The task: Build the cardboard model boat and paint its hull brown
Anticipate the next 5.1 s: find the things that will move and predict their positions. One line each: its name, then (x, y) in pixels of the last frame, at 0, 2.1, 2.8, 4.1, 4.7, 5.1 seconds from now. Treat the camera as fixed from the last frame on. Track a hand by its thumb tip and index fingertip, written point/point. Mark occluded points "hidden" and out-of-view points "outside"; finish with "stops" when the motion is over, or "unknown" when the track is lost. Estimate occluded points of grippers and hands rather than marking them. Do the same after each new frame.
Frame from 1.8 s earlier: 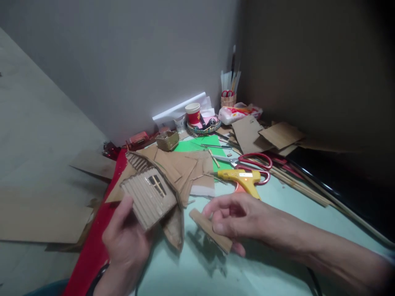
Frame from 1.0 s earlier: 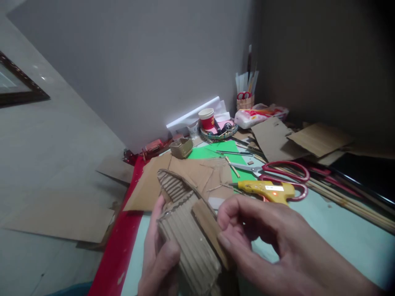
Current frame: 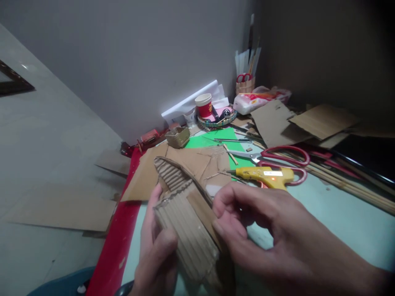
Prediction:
cardboard model boat: (187, 230) hidden (195, 231) (203, 235) (194, 230) (189, 230)
small cardboard strip: (206, 220) (219, 220) (223, 222) (230, 230) (196, 225) (187, 227)
right hand: (219, 226)/(223, 228) (220, 218)/(231, 225) (232, 229)/(240, 232) (225, 216)/(237, 237) (232, 204)/(256, 232) (234, 199)/(254, 232)

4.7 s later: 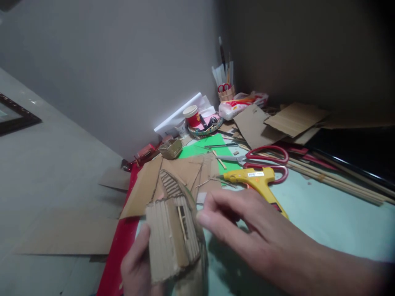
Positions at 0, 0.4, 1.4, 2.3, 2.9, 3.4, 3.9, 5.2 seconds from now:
cardboard model boat: (175, 238) (175, 240) (185, 241) (172, 251) (122, 265) (139, 257) hidden (156, 183)
small cardboard strip: (177, 233) (173, 237) (202, 235) (191, 231) (164, 208) (176, 206) hidden hidden
left hand: (138, 217)/(157, 216) (145, 224)/(152, 215) (168, 223)/(163, 197) (155, 211)/(166, 197) (121, 214)/(141, 195) (133, 212)/(146, 196) unknown
right hand: (198, 210)/(218, 233) (200, 205)/(217, 232) (203, 226)/(217, 260) (188, 222)/(203, 254) (175, 260)/(186, 235) (180, 244)/(190, 216) (186, 217)/(194, 211) (183, 146)/(186, 147)

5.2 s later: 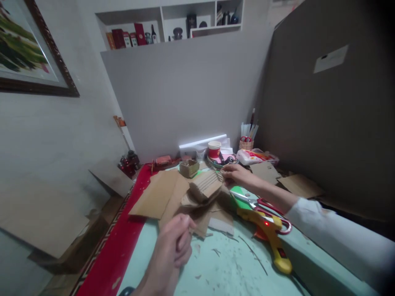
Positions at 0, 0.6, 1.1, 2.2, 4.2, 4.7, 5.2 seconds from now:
cardboard model boat: (204, 192) (184, 195) (187, 193) (190, 191) (233, 191) (250, 187) (236, 199)
small cardboard strip: hidden hidden hidden hidden (236, 188) (250, 188) (242, 194)
left hand: (190, 215)/(194, 228) (220, 259)/(220, 265) (201, 226)/(196, 240) (182, 210)/(178, 201) unknown
right hand: (216, 172)/(215, 173) (196, 174)/(197, 175) (202, 177)/(203, 176) (214, 251)/(202, 236) (248, 221)/(219, 222) (258, 225)/(236, 230) (234, 222)/(232, 240)

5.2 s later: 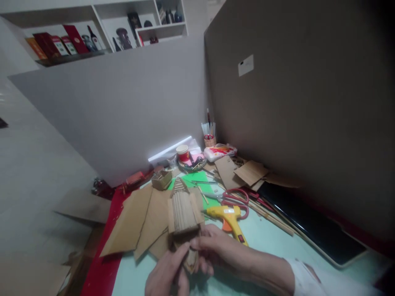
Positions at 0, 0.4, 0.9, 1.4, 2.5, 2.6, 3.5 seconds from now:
cardboard model boat: (185, 220) (184, 225) (188, 212) (176, 249) (160, 245) (159, 245) (178, 241)
small cardboard strip: (196, 207) (194, 209) (200, 198) hidden hidden hidden hidden
left hand: (173, 264)/(187, 248) (173, 271)/(181, 259) (166, 250)/(172, 250) (153, 251)/(155, 236) (136, 246)/(147, 232) (139, 244)/(146, 231) (153, 239)/(158, 225)
right hand: (187, 242)/(189, 258) (188, 229)/(193, 251) (192, 222)/(204, 238) (194, 259)/(205, 269) unknown

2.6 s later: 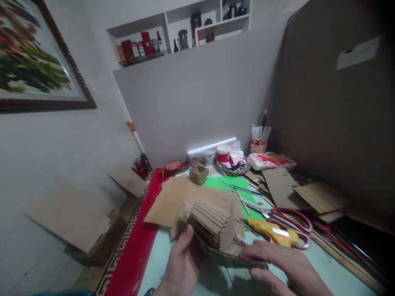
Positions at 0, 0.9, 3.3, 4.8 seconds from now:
cardboard model boat: (215, 231) (222, 236) hidden hidden
left hand: (191, 223)/(195, 214) (198, 224)/(204, 213) unknown
right hand: (258, 266)/(246, 256) (291, 245)/(278, 238) (259, 141)/(260, 139) (277, 113)/(278, 112)

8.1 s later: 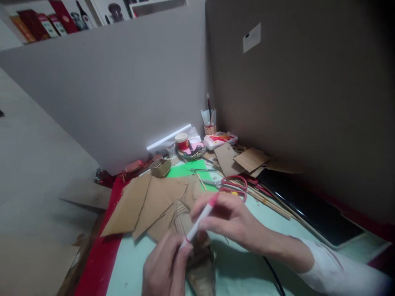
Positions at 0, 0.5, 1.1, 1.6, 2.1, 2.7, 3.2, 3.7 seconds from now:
cardboard model boat: (195, 251) (195, 251) (195, 251) (195, 251) (193, 250) (195, 238) (183, 212) (159, 224)
white and pink marker: (201, 219) (219, 186) (212, 218) (197, 227) (194, 223) (197, 214) (184, 212) (169, 209)
white marker cap: (183, 245) (177, 244) (150, 243) hidden hidden hidden hidden hidden
right hand: (198, 222)/(198, 216) (214, 184)/(211, 195) (197, 221)/(194, 223) (195, 261)/(178, 230) (198, 271)/(177, 215) (192, 250)/(183, 197) (178, 205)/(178, 179) (143, 223)/(168, 185)

